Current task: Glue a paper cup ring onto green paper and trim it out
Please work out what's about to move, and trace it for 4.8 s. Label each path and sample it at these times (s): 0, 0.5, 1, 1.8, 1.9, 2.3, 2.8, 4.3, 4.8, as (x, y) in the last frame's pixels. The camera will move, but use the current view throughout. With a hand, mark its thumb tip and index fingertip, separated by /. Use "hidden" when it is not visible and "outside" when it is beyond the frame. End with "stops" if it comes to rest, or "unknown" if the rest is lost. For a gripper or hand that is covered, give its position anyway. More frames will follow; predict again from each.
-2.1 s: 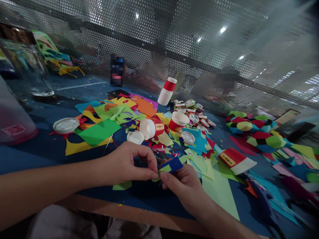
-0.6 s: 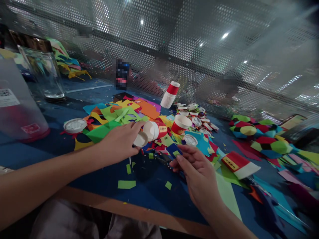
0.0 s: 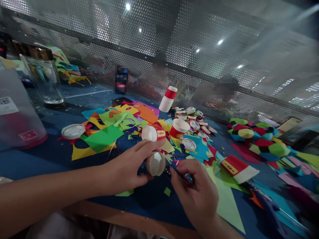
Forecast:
white paper cup base ring: (156, 164) (156, 162) (157, 165) (160, 172) (160, 173) (160, 175) (160, 176) (159, 158) (159, 158)
blue and green paper cutout: (174, 167) (174, 172) (164, 165) (161, 171) (162, 171) (161, 173) (160, 175) (160, 157) (160, 157)
left hand: (148, 173)/(165, 140) (152, 173)/(159, 135) (152, 176)/(164, 143) (152, 181)/(168, 151) (156, 193)/(170, 153) (156, 162)/(159, 144) (157, 162)/(155, 161) (159, 175)/(159, 148) (158, 173)/(157, 146)
right hand: (174, 170)/(179, 176) (178, 173)/(176, 174) (172, 175)/(163, 174) (162, 169)/(163, 168) (161, 168)/(166, 171) (160, 171)/(168, 175) (159, 172)/(165, 173) (167, 161)/(173, 173) (170, 161)/(173, 169)

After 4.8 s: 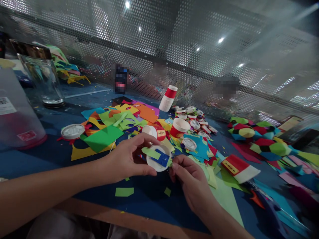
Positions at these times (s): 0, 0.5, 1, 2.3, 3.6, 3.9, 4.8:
white paper cup base ring: (159, 158) (159, 159) (159, 161) (156, 156) (157, 152) (159, 154) (160, 158)
blue and green paper cutout: (160, 157) (160, 158) (158, 159) (155, 154) (164, 164) (165, 166) (152, 142)
left hand: (158, 174)/(157, 146) (160, 176)/(158, 149) (160, 177)/(159, 150) (162, 169)/(153, 147) (158, 157)/(152, 150) (159, 158)/(149, 152) (157, 161)/(150, 154)
right hand: (170, 161)/(173, 169) (169, 161)/(173, 170) (168, 161)/(172, 171) (167, 169)/(168, 151) (162, 167)/(165, 174) (163, 169)/(167, 176) (163, 169)/(163, 175)

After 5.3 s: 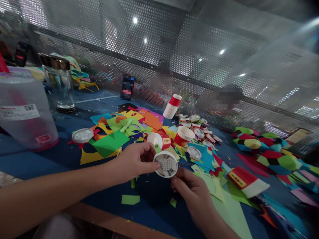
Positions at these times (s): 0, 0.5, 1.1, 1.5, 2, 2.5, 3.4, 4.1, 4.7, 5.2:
white paper cup base ring: (165, 165) (165, 163) (166, 167) (164, 162) (164, 163) (163, 164) (158, 198) (158, 197) (159, 194) (158, 192)
blue and green paper cutout: (158, 149) (158, 148) (158, 152) (157, 150) (157, 153) (155, 150) (166, 181) (166, 180) (166, 176) (165, 174)
left hand: (162, 167)/(156, 161) (161, 166)/(156, 160) (161, 167)/(157, 163) (159, 164)/(155, 160) (161, 166)/(159, 164) (164, 169)/(161, 161) (155, 198)/(154, 195) (154, 197)/(154, 194) (155, 193)/(151, 189) (155, 191)/(151, 187)
right hand: (171, 177)/(169, 182) (170, 177)/(170, 184) (170, 176)/(169, 182) (169, 175)/(170, 183) (170, 175)/(169, 181) (168, 175)/(165, 179) (166, 182)/(168, 185) (173, 184)/(172, 186) (202, 162)/(198, 167) unknown

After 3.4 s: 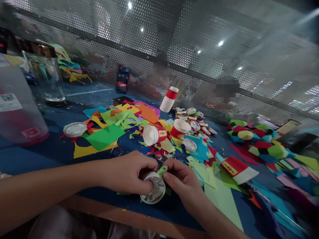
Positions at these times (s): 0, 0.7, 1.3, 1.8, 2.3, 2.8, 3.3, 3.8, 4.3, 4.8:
white paper cup base ring: (153, 188) (153, 187) (154, 184) (153, 182) (156, 175) (156, 155) (155, 149) (156, 152) (155, 148) (158, 156)
blue and green paper cutout: (161, 171) (161, 171) (161, 167) (161, 165) (160, 160) (151, 139) (161, 160) (148, 138) (161, 160) (148, 146)
left hand: (150, 188)/(149, 185) (149, 187)/(149, 184) (150, 183)/(146, 180) (150, 182)/(146, 178) (154, 176)/(148, 174) (156, 156)/(150, 153) (161, 153)/(155, 145) (158, 155)/(154, 146) (158, 151)/(154, 144) (156, 159)/(153, 153)
right hand: (161, 173)/(163, 175) (168, 174)/(167, 176) (197, 152)/(193, 158) unknown

